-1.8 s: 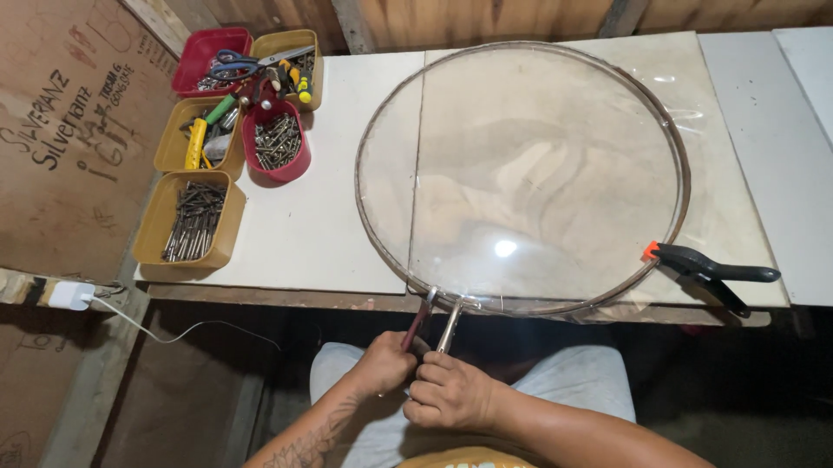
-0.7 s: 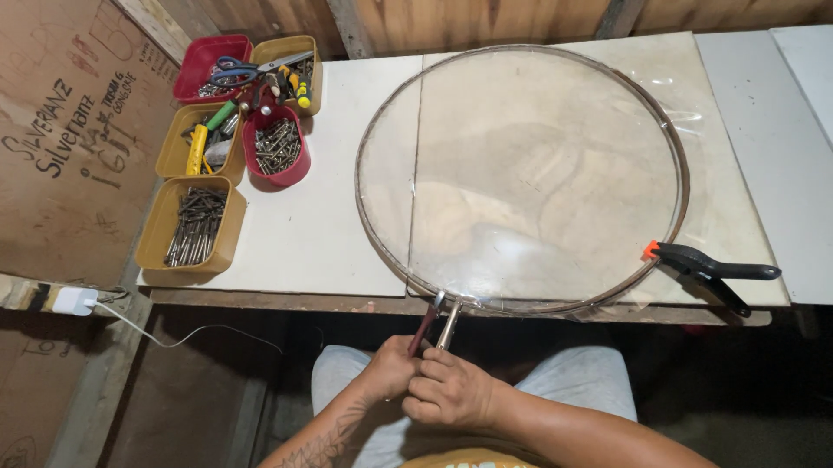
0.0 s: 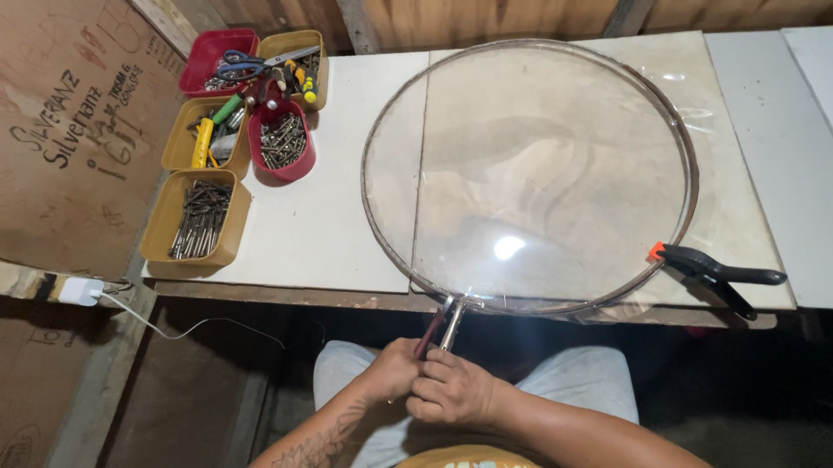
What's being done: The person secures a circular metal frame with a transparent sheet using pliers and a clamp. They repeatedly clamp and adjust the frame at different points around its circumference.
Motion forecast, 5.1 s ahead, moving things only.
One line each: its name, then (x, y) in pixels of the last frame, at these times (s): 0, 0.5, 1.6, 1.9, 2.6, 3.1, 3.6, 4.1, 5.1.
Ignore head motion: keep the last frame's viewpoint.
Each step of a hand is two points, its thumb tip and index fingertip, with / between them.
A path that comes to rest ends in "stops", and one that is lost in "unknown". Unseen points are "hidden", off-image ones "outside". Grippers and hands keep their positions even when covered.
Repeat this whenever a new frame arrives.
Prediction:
red-handled pliers: (431, 330) (436, 331) (411, 335) (407, 339) (402, 335) (398, 336) (406, 355) (417, 360) (328, 283)
left hand: (429, 368)/(429, 372) (434, 363)/(426, 371) (413, 347)/(407, 356) (407, 357)/(415, 355) (405, 348)/(400, 350) (397, 349)/(399, 348) (405, 357)/(408, 360) (413, 358)/(414, 362) (351, 295)/(345, 281)

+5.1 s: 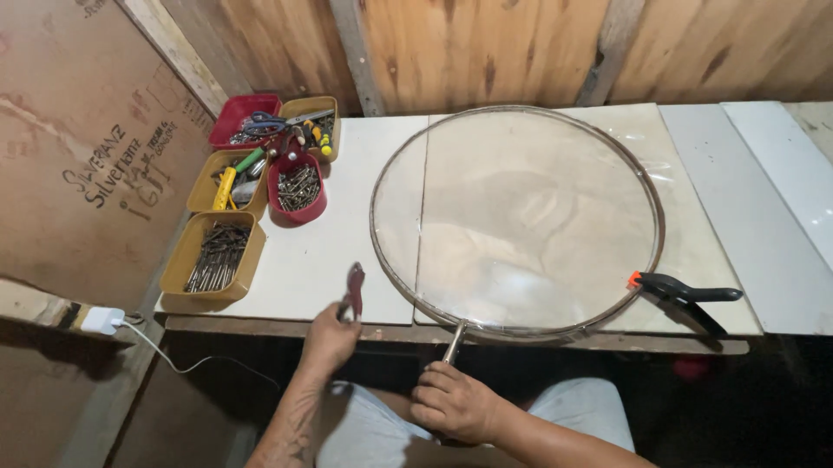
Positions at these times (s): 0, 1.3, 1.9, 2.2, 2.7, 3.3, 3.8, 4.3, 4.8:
circular metal frame with clear sheet: (517, 221) (508, 222) (503, 205) (504, 206) (504, 204) (501, 206) stops
red-handled pliers: (353, 295) (323, 259) stops
silver locking pliers: (452, 350) (319, 268) (300, 285) stops
left hand: (357, 326)/(352, 313) (339, 294)/(328, 273) (352, 283)/(343, 272) (359, 280)/(347, 270) stops
right hand: (422, 409)/(415, 409) (564, 336)/(569, 318) (553, 315)/(564, 286) (550, 309)/(570, 284) stops

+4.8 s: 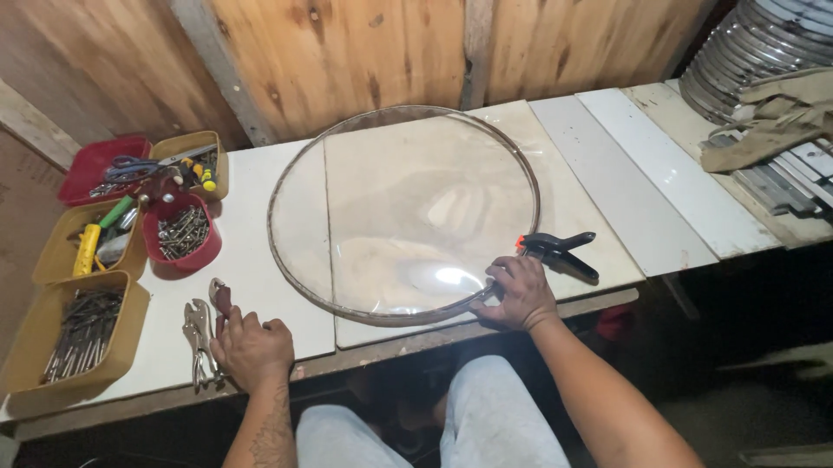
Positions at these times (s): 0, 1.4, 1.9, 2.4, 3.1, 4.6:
black spring clamp with orange tips: (554, 247) (428, 317) (424, 337) (425, 349) (412, 357) (485, 326)
left hand: (273, 322)/(256, 317) (274, 323)/(257, 315) (253, 327)/(257, 313) (400, 332)/(433, 362) (412, 339)/(429, 359) (440, 359)/(436, 353)
right hand: (473, 300)/(488, 273) (310, 304)/(338, 293) (508, 256)/(520, 276) (484, 270)/(488, 288) (478, 283)/(487, 289) (507, 279)/(508, 284)

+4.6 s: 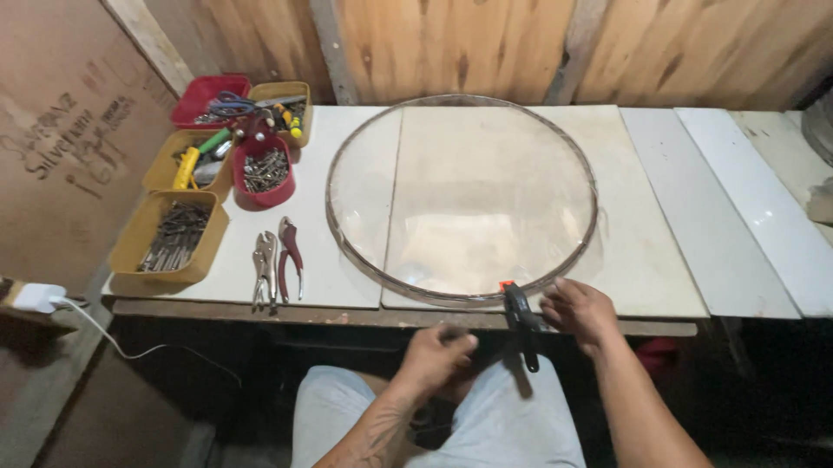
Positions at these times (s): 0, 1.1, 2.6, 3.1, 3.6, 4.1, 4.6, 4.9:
circular metal frame with clear sheet: (462, 200) (464, 216) (479, 207) (484, 206) (488, 209) stops
silver locking pliers: (264, 270) (264, 270) (264, 270) (267, 253) (265, 272) (262, 266) (226, 259) (78, 289)
black spring clamp with orange tips: (522, 321) (617, 285) (642, 238) stops
left hand: (473, 339)/(469, 334) (481, 334)/(487, 341) (294, 270)/(282, 259) (290, 286)/(257, 262) (270, 297)/(257, 284) (294, 303)/(257, 292) (232, 289)/(230, 298) (163, 276)/(134, 279)
right hand: (556, 281)/(554, 287) (623, 309)/(652, 302) (453, 307)/(463, 306) (450, 302)/(465, 312) (447, 301)/(467, 304) (460, 302)/(477, 306) (463, 297)/(475, 306) (464, 295)/(484, 308)

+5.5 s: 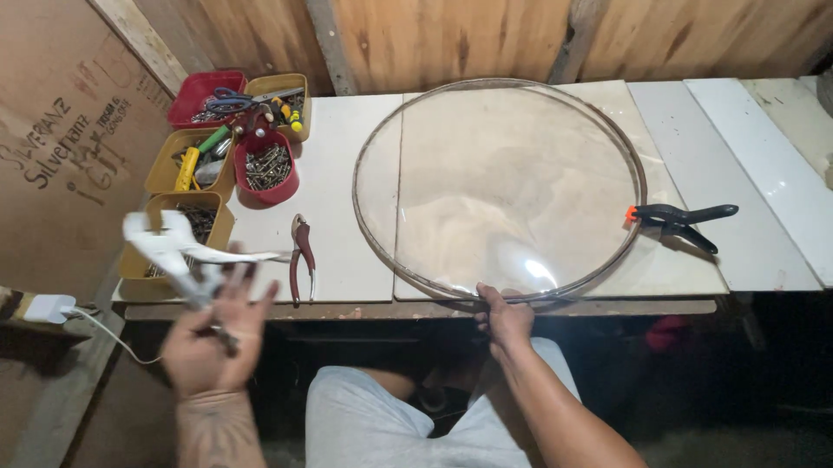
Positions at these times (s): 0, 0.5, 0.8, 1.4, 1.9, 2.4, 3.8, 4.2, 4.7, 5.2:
red-handled pliers: (302, 252) (302, 252) (302, 252) (302, 252) (302, 252) (302, 252) (307, 239) (304, 251) (389, 336) (416, 333)
silver locking pliers: (185, 264) (444, 329) (461, 340) (462, 337) (466, 336) (466, 335) (463, 322) (462, 322) (467, 320) (478, 335)
left hand: (216, 316)/(206, 264) (445, 377)/(451, 315) (456, 387)/(462, 324) (464, 381)/(469, 326) (468, 376)/(466, 373) (469, 376)/(466, 373) (342, 255)/(302, 240) (309, 269)/(294, 277) (401, 367)/(404, 361) (414, 373)/(433, 343)
right hand: (479, 283)/(497, 299) (481, 284)/(501, 295) (478, 284)/(499, 299) (478, 284)/(499, 297) (477, 285)/(497, 302) (478, 286)/(493, 307) (433, 393)/(437, 402) (434, 391)/(438, 400) (436, 396)/(444, 400) (442, 408)/(470, 421)

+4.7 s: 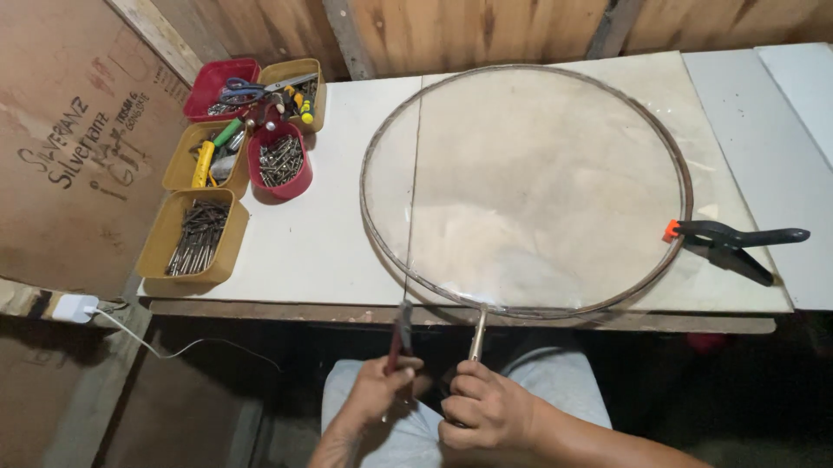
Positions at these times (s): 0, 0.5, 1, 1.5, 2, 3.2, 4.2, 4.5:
circular metal frame with clear sheet: (526, 191) (521, 203) (518, 211) stops
red-handled pliers: (400, 342) (427, 341) (418, 347) (421, 346) (415, 345) (425, 352) (434, 354) (444, 355)
silver locking pliers: (478, 339) (490, 358) (484, 366) (478, 362) (468, 360) stops
black spring clamp with orange tips: (724, 239) (737, 254) (736, 264) (734, 265) stops
left hand: (414, 370)/(418, 363) (427, 377)/(448, 347) (417, 376)/(425, 377) (419, 376)/(443, 357) (417, 369)/(420, 379) (425, 380)/(434, 380) (433, 383)/(453, 375) (444, 382)/(463, 370)
right hand: (441, 422)/(451, 424) (447, 435)/(477, 451) (438, 444)/(471, 463) (435, 443)/(466, 455) (420, 435)/(441, 456) (421, 435)/(436, 455) (417, 437)/(438, 452) (421, 442)/(434, 450)

